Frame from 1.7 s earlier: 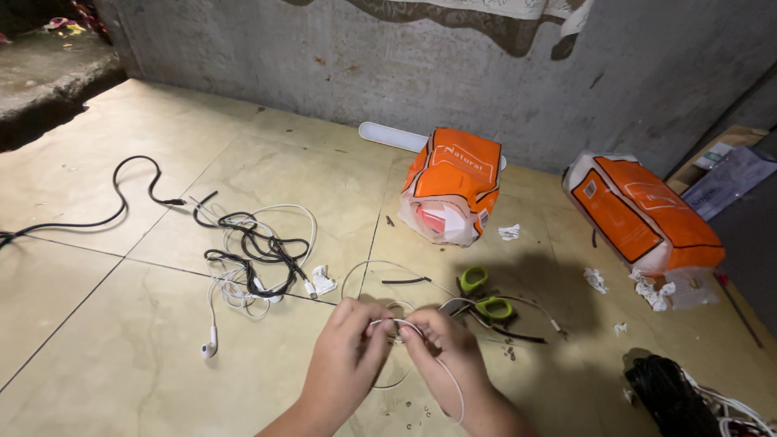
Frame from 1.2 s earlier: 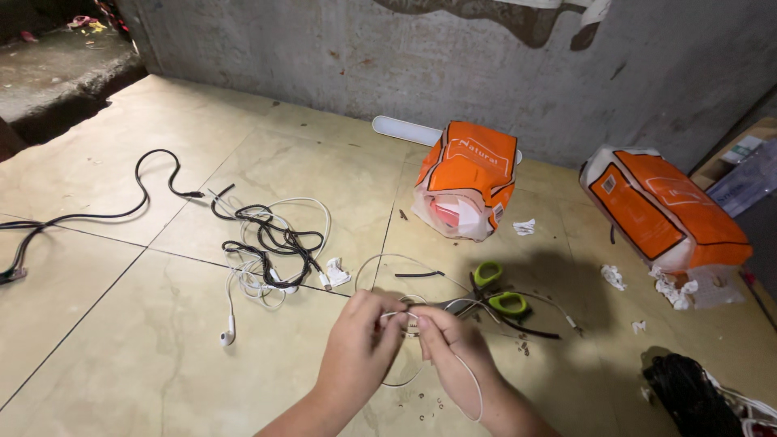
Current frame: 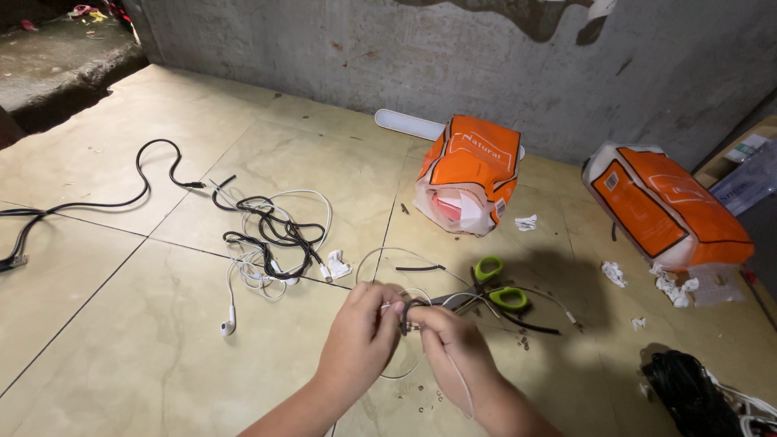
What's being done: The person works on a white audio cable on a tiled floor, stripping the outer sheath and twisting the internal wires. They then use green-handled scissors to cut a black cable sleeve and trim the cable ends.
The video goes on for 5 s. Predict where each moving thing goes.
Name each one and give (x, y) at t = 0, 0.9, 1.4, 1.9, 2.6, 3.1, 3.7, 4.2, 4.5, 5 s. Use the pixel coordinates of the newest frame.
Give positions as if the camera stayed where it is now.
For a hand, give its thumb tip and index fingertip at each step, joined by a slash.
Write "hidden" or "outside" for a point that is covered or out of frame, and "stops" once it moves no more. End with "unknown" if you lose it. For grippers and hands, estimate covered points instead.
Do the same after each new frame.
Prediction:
white earphone cable: (407, 308) (413, 305) (418, 313) (427, 311) (526, 274) (580, 198) (550, 157) (536, 268) (508, 277) (440, 287)
short black cable sleeve: (420, 268) (420, 268) (420, 268) (420, 268) (420, 268) (376, 267) (449, 262) (426, 279) (426, 284) (425, 291)
long curved black cable sleeve: (412, 306) (417, 347) (455, 299) (451, 294) (445, 287) stops
left hand: (398, 306)/(397, 304) (413, 316)/(403, 293) (381, 297)/(379, 294) (362, 288)/(357, 279) (421, 339)/(416, 325) (363, 199)/(368, 197) (317, 57)/(321, 46) (329, 213)/(319, 186) (310, 235)/(301, 210) (411, 309)/(418, 269)
right hand: (426, 326)/(411, 315) (421, 314)/(420, 288) (465, 286)/(473, 263) (480, 279)/(493, 253) outside/(708, 246) outside (776, 229)/outside (724, 237)/(748, 205) (628, 262)/(639, 238) (443, 313)/(448, 274)

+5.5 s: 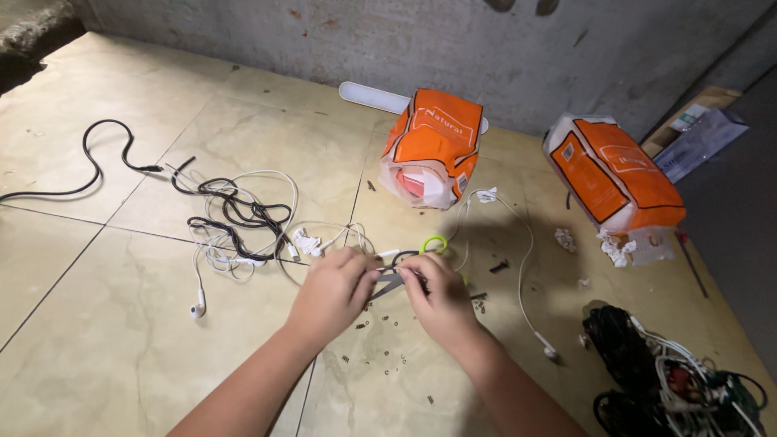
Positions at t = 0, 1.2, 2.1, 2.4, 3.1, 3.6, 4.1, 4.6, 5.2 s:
white earphone cable: (391, 260) (390, 264) (367, 247) (368, 250) (385, 249) (384, 251) stops
short black cable sleeve: (384, 269) (369, 270) (273, 223) (292, 225) (365, 266) (343, 244) (369, 259) (362, 252) (368, 251)
left hand: (376, 276)/(376, 268) (379, 274)/(382, 265) (289, 219)/(296, 220) (310, 227)/(315, 227) (378, 275)/(389, 272) (355, 251)/(365, 251) (381, 277)/(385, 277) (372, 270)/(378, 271) (366, 276)/(380, 277)
right hand: (403, 272)/(405, 266) (387, 278)/(392, 268) (412, 264)/(416, 254) (404, 269)/(408, 262) (383, 280)/(386, 274) (396, 268)/(396, 270) (394, 276)/(379, 248) (387, 277)/(387, 263) (398, 269)/(399, 257)

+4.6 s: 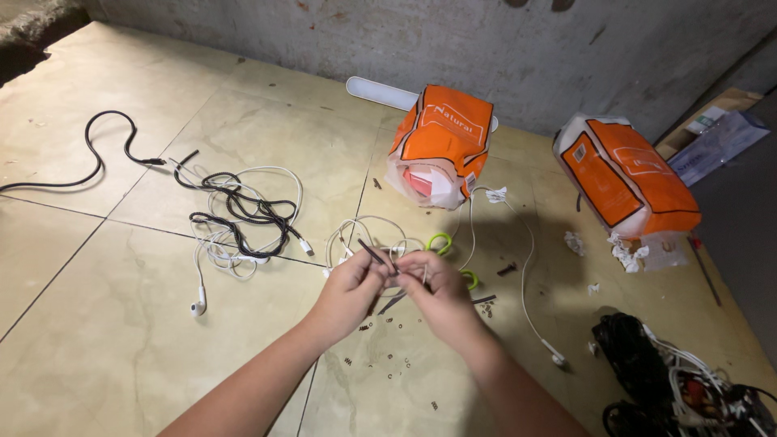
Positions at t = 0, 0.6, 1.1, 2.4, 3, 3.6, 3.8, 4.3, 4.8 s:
white earphone cable: (393, 255) (395, 256) (396, 255) (394, 253) (388, 249) (382, 248) (371, 240) (373, 237) (391, 251)
short black cable sleeve: (371, 251) (378, 251) (383, 254) (369, 259) (380, 227) (390, 234) stops
left hand: (383, 270)/(389, 272) (377, 276)/(391, 278) (377, 282)/(396, 278) (353, 281)/(350, 288) (370, 261)/(347, 214) (331, 233)/(334, 232) (308, 227)/(311, 224) (295, 227)/(294, 217) (388, 302)/(393, 294)
right hand: (398, 279)/(398, 264) (410, 270)/(411, 258) (398, 287)/(388, 256) (416, 272)/(411, 233) (416, 274)/(426, 225) (419, 262)/(420, 253) (413, 274)/(418, 250) (416, 273)/(413, 259) (418, 268)/(417, 257)

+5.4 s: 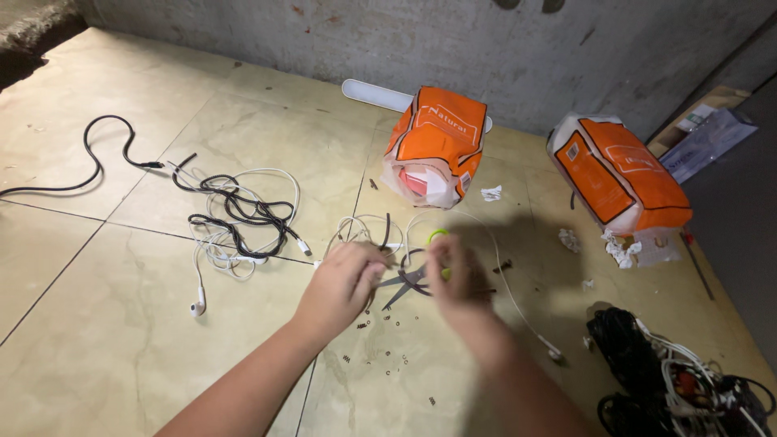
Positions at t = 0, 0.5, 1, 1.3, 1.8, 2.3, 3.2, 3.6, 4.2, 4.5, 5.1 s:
white earphone cable: (386, 246) (375, 248) (368, 246) (371, 248) (364, 253) (362, 256) (364, 254) (363, 255) (360, 256) (360, 256) (366, 259)
green-handled scissors: (415, 276) (418, 271) (458, 257) (471, 274) (404, 285) (401, 292) (396, 285) (394, 288) (396, 292) (402, 281) (398, 292)
left hand: (381, 269)/(380, 263) (362, 251)/(370, 240) (357, 245)/(355, 228) (345, 239)/(344, 209) (339, 236)/(339, 216) (336, 232)/(335, 214) (339, 235)/(341, 219) (338, 233)/(337, 219) (337, 233)/(345, 227) (317, 227)/(302, 217) (340, 229)/(341, 230)
right hand: (431, 255)/(437, 248) (453, 279)/(440, 249) (491, 262)/(485, 246) (468, 286)/(463, 270) (465, 300)/(434, 324) (451, 307)/(430, 334) (448, 298)/(423, 327) (418, 308)/(416, 324) (407, 320)/(419, 321) (406, 304)/(418, 313) (403, 313)/(413, 320)

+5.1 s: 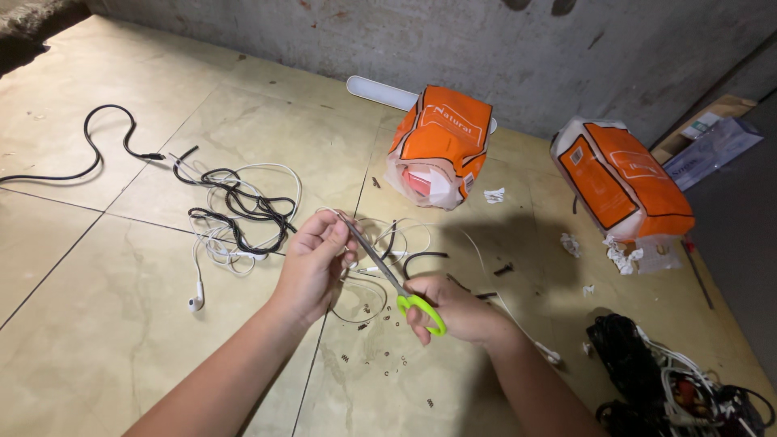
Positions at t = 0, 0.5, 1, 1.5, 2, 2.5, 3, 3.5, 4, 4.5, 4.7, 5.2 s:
left hand: (342, 224)/(343, 225) (347, 229)/(349, 228) (352, 232)/(356, 231) (355, 234)/(359, 233) (353, 233)/(357, 236) (351, 233)/(353, 238) (350, 232)/(353, 234) (340, 225)/(345, 226) (331, 222)/(340, 225) stops
right hand: (402, 311)/(411, 318) (402, 316)/(409, 320) (405, 319)/(412, 318) (401, 323)/(413, 322) (403, 320)/(415, 320) (397, 321)/(410, 322) (392, 321)/(410, 320) (396, 317)/(404, 320) (386, 324)/(399, 320) (397, 320)/(403, 321) stops

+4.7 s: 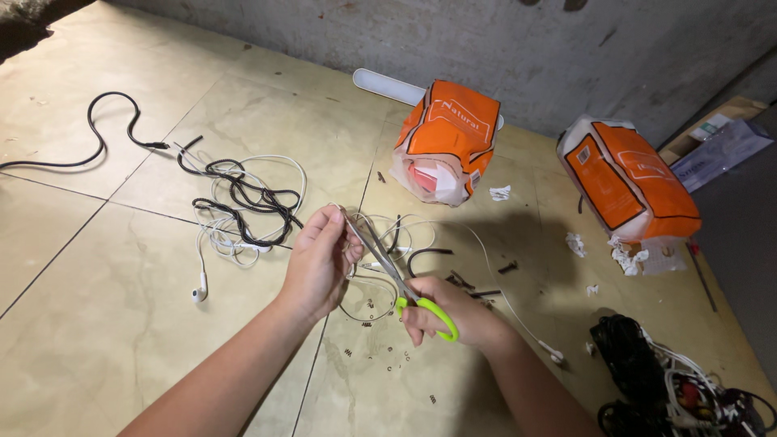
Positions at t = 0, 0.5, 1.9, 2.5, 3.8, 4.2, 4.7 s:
white earphone cable: (370, 255) (370, 255) (368, 253) (369, 253) (380, 249) (402, 266) (406, 269)
green-handled scissors: (404, 286) (402, 288) (403, 287) (411, 289) (429, 290) (459, 258) (463, 250)
left hand: (337, 214)/(343, 219) (338, 214)/(345, 222) (342, 217)/(345, 221) (347, 224)/(352, 225) (375, 240)/(379, 237) (399, 272)/(404, 268) (408, 287)/(407, 273)
right hand: (399, 317)/(406, 319) (395, 316)/(407, 320) (393, 315)/(409, 319) (411, 319)/(420, 320) (408, 288)/(431, 280) (416, 275)/(423, 261) (417, 271)/(429, 266)

